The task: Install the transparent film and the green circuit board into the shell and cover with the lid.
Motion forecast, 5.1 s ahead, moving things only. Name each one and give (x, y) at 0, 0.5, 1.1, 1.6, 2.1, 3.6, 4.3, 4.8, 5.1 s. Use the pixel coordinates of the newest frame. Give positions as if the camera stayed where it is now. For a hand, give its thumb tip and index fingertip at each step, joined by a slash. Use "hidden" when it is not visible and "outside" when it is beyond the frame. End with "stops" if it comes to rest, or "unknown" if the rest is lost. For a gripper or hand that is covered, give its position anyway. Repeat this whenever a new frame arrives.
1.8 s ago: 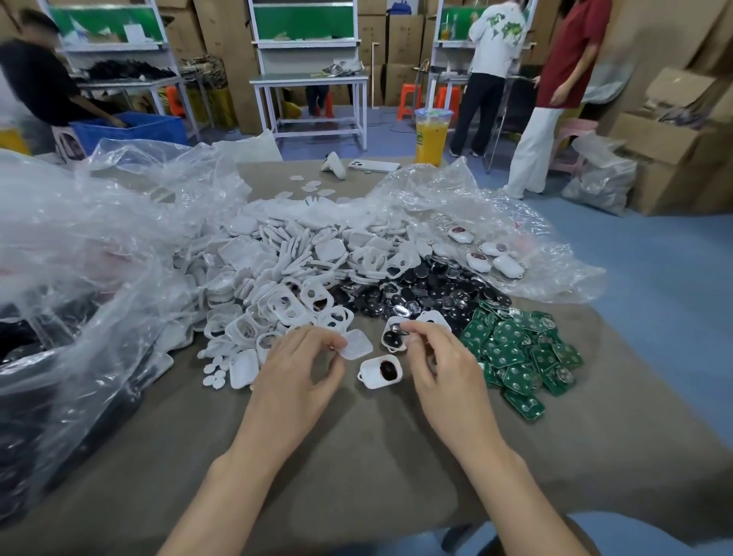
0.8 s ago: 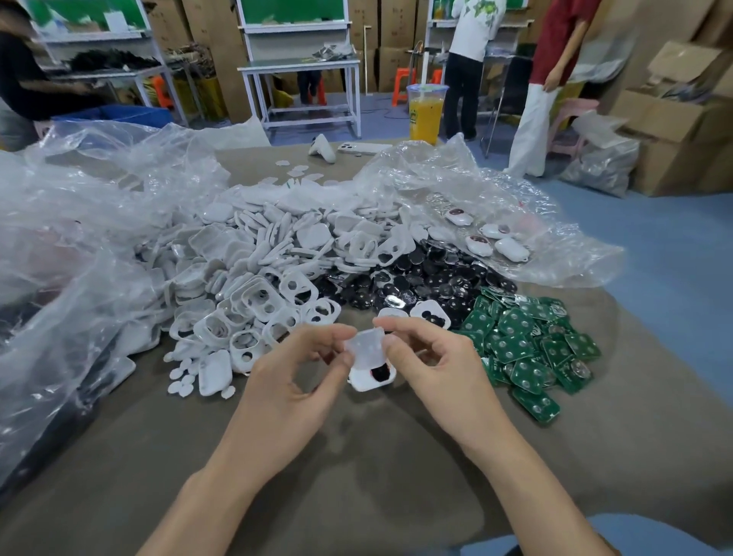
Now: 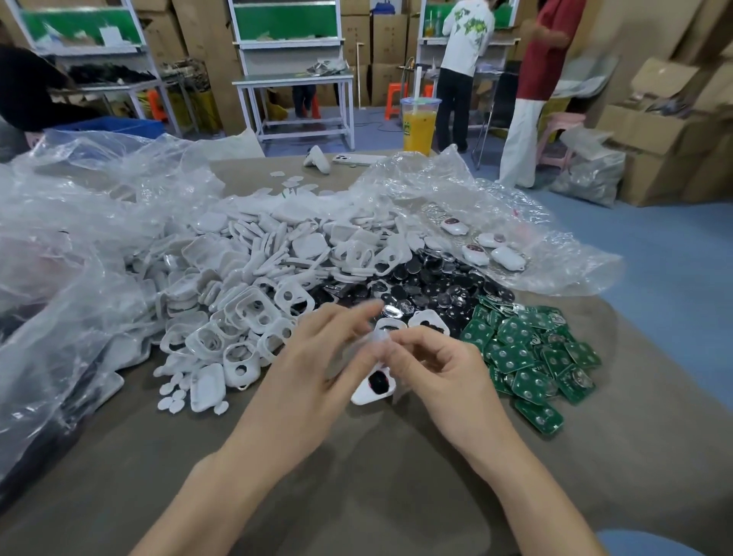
transparent film: (369, 344) (379, 331) (364, 346) (374, 381) stops
left hand: (379, 340)/(386, 304) (371, 324)/(359, 331) (346, 361)/(357, 347) (359, 391)/(370, 381) (363, 388)/(372, 377) (355, 394)/(353, 394) (350, 392)/(362, 379) (366, 408)/(370, 389) (365, 403)/(367, 389)
right hand: (382, 344)/(375, 347) (399, 333)/(387, 332) (399, 333)/(386, 327) (410, 353)/(393, 345) (400, 356)/(383, 350) (387, 365)/(372, 359) (411, 349)/(389, 344) (402, 363)/(382, 369) (401, 366)/(383, 374)

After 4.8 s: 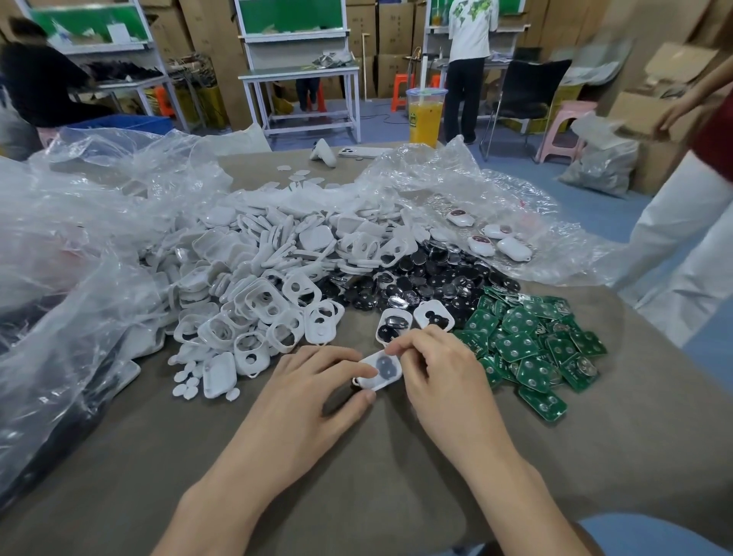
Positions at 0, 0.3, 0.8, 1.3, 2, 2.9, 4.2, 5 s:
bunch of translucent films: hidden hidden hidden hidden hidden hidden (277, 197) (256, 242)
left hand: (372, 394)/(376, 377) (371, 390)/(373, 376) (368, 391)/(372, 375) (369, 388)/(372, 375) (321, 281)/(309, 257) (302, 255)/(304, 245) (264, 212)/(269, 176) (243, 232)/(230, 204)
right hand: (407, 352)/(387, 357) (406, 354)/(389, 362) (400, 358)/(382, 369) (401, 358)/(384, 371) (394, 252)/(398, 233) (397, 255)/(398, 246) (418, 249)/(392, 250) (374, 254)/(357, 249)

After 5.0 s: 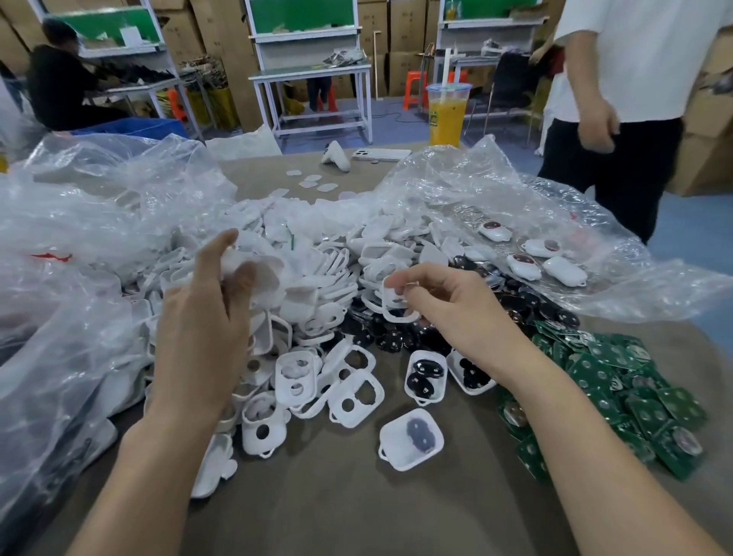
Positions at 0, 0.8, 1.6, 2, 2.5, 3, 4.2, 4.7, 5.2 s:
green circuit board: hidden hidden hidden hidden hidden hidden (406, 322) (381, 309) (382, 318)
white plastic lid: hidden hidden (377, 311) (397, 292) (449, 298) (455, 322) hidden hidden hidden
bunch of translucent films: (259, 279) (273, 276) (300, 291) (277, 286) (262, 288) stops
left hand: (243, 263)/(228, 228) (255, 252)/(259, 253) (294, 268)/(291, 270) (251, 286)/(248, 266) (397, 348)/(398, 339) (388, 336)/(384, 336) (381, 316)/(385, 336) (356, 310)/(366, 326) (375, 318)/(359, 326)
right hand: (404, 285)/(383, 281) (408, 283)/(388, 279) (376, 296)/(365, 290) (404, 284)/(388, 268) (465, 275)/(443, 264) (523, 333)/(537, 368) (437, 262)/(407, 310) (398, 307)/(395, 303) (398, 323)/(401, 329)

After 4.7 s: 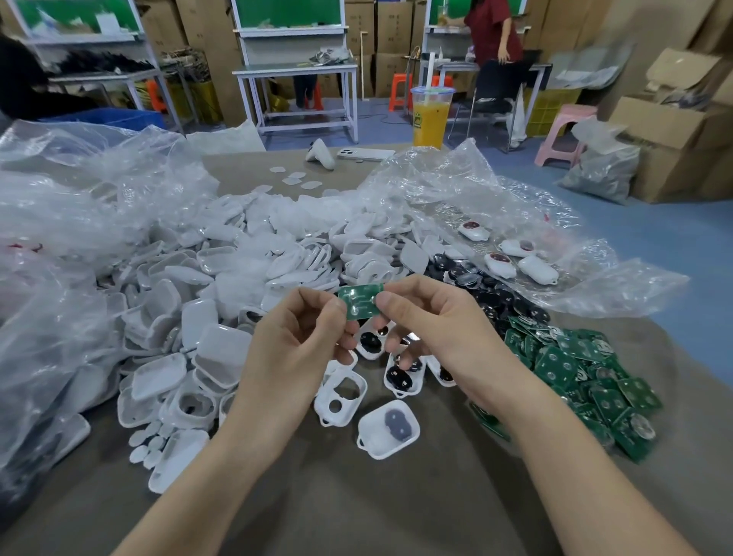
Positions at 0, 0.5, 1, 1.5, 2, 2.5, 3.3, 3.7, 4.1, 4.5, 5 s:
green circuit board: (360, 302) (361, 310) (369, 316) (382, 298) (374, 313) (374, 310) (369, 321) (369, 314) (365, 319) (364, 324) (364, 327)
left hand: (336, 303)/(345, 318) (354, 310)/(338, 318) (362, 320)/(341, 328) (388, 318)/(378, 343) (356, 313)/(365, 305) (351, 324)/(349, 332) (347, 329)/(332, 345) (346, 302)/(351, 311) (337, 301)/(348, 319) (335, 307)/(350, 325) (338, 310)/(354, 330)
right hand: (377, 299)/(374, 296) (376, 316)/(379, 321) (385, 324)/(394, 330) (376, 290)/(361, 290) (367, 321)/(353, 298) (363, 317)/(360, 301) (359, 324)/(370, 317) (360, 317)/(367, 310) (361, 318)/(365, 311) (360, 321)/(362, 318) (361, 324)/(363, 320)

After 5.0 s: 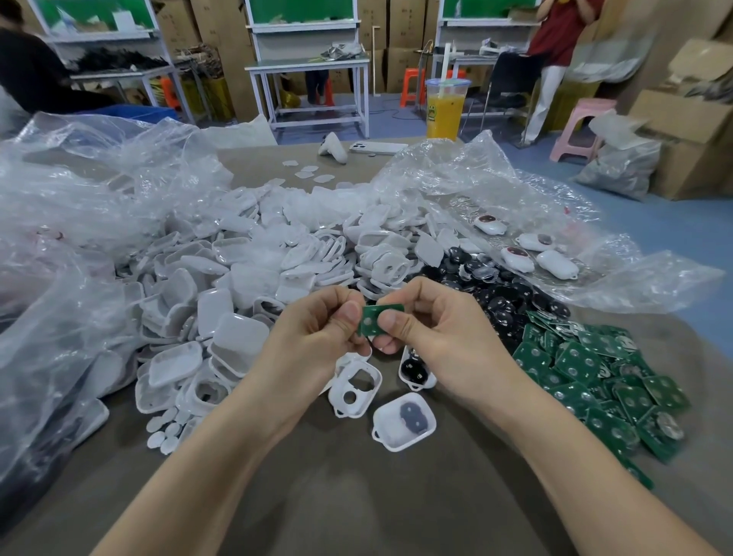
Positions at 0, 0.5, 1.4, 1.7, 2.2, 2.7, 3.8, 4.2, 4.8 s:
green circuit board: (380, 320) (379, 323) (390, 308) (387, 312) (400, 294) (425, 268) (394, 271) (398, 284) (387, 273)
left hand: (354, 302)/(370, 322) (364, 305)/(367, 325) (368, 295)/(375, 308) (362, 298)/(372, 313) (363, 279)/(371, 307) (317, 135)/(313, 130) (373, 271)/(385, 267) (374, 272)/(389, 261) (369, 272)/(370, 248)
right hand: (377, 317)/(380, 312) (375, 320)/(378, 317) (385, 304)/(389, 299) (381, 308)/(388, 307) (396, 288)/(396, 284) (436, 266)/(427, 256) (416, 271)/(399, 251) (404, 297)/(402, 289) (397, 287)/(394, 257)

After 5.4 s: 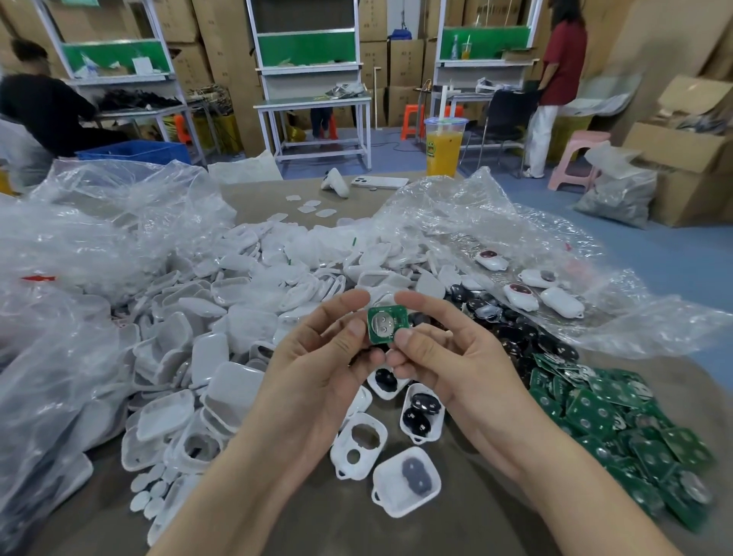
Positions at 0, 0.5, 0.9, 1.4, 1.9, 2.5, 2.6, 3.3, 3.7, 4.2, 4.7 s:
green circuit board: (387, 323) (391, 323) (389, 324) (389, 322) (393, 328) (391, 323) (393, 325) (403, 331) (399, 337) (396, 331) (400, 330)
left hand: (369, 326)/(375, 300) (365, 327)/(378, 294) (365, 329)/(376, 298) (370, 323)/(376, 295) (374, 323)/(384, 306) (383, 333)/(390, 306) (383, 333)/(393, 308) (410, 345)/(411, 320) (409, 349)/(402, 326) (389, 333)/(394, 322) (371, 328)/(396, 323)
right hand: (401, 340)/(391, 301) (403, 337)/(394, 301) (402, 343)/(394, 306) (404, 342)/(388, 310) (396, 337)/(401, 296) (392, 338)/(391, 332) (393, 341)/(392, 332) (413, 314)/(387, 331) (414, 319)/(392, 337) (415, 319)/(399, 336) (421, 315)/(407, 333)

